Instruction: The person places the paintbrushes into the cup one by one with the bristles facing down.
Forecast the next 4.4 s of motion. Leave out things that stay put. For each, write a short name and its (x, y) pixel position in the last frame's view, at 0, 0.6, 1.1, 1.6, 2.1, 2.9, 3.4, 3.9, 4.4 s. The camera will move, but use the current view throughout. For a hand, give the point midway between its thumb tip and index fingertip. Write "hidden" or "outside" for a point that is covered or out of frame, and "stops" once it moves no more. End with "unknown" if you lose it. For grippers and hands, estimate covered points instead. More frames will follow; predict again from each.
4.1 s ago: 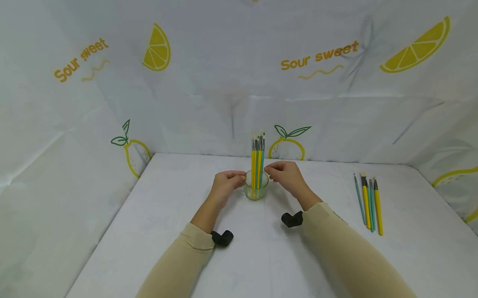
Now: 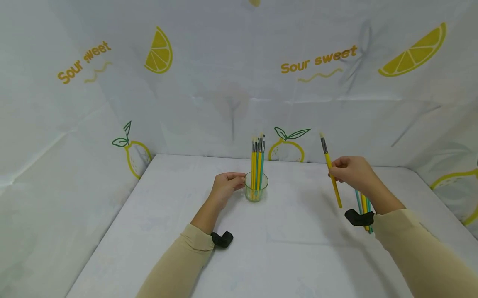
yellow paintbrush: (331, 171) (297, 149) (275, 147) (267, 162) (262, 165) (258, 166) stops
right hand: (336, 172) (300, 152) (278, 152) (270, 164) (267, 169) (264, 172) (264, 172) (291, 166) (343, 171)

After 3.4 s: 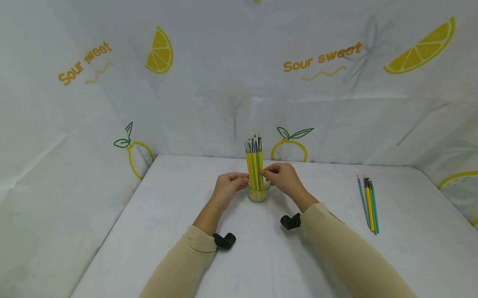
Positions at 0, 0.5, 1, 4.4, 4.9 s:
right hand: (267, 172) (294, 166) (347, 171) unknown

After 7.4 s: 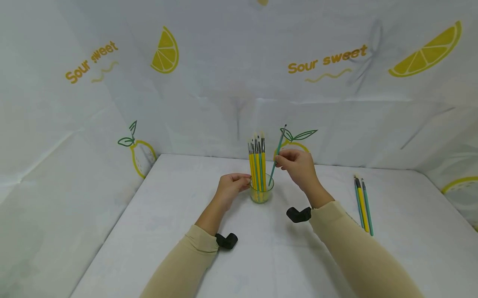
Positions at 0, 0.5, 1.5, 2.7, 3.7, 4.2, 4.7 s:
slim teal paintbrush: (277, 156) (269, 167) stops
right hand: (281, 157) (273, 168) (284, 167) (378, 196) (378, 203) stops

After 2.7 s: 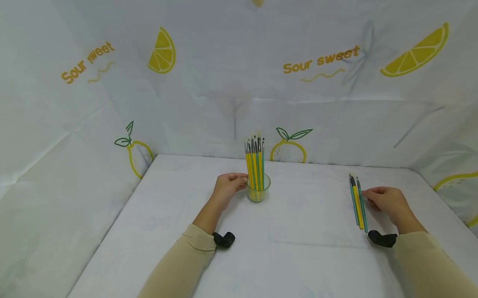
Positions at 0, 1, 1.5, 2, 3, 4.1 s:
teal paintbrush: (362, 204) (362, 203) (361, 204) (363, 202) (340, 178) (283, 147)
right hand: (372, 194) (372, 201) (371, 201) (372, 200) (346, 178) (288, 151)

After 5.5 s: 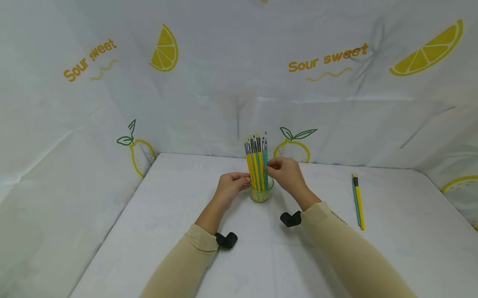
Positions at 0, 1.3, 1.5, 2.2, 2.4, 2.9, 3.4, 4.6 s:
right hand: (272, 167) (288, 164) (309, 164) (363, 182) (367, 193) (370, 198) stops

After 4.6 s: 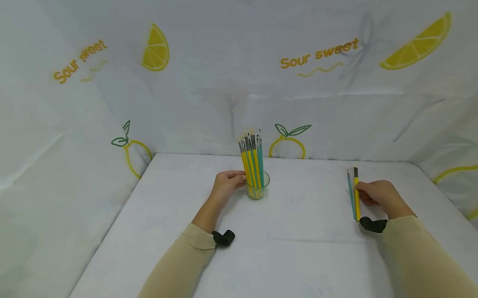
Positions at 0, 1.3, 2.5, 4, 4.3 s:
wide yellow paintbrush: (357, 192) (295, 142) (265, 161) stops
right hand: (367, 192) (298, 145) (270, 163) (281, 160) (312, 159)

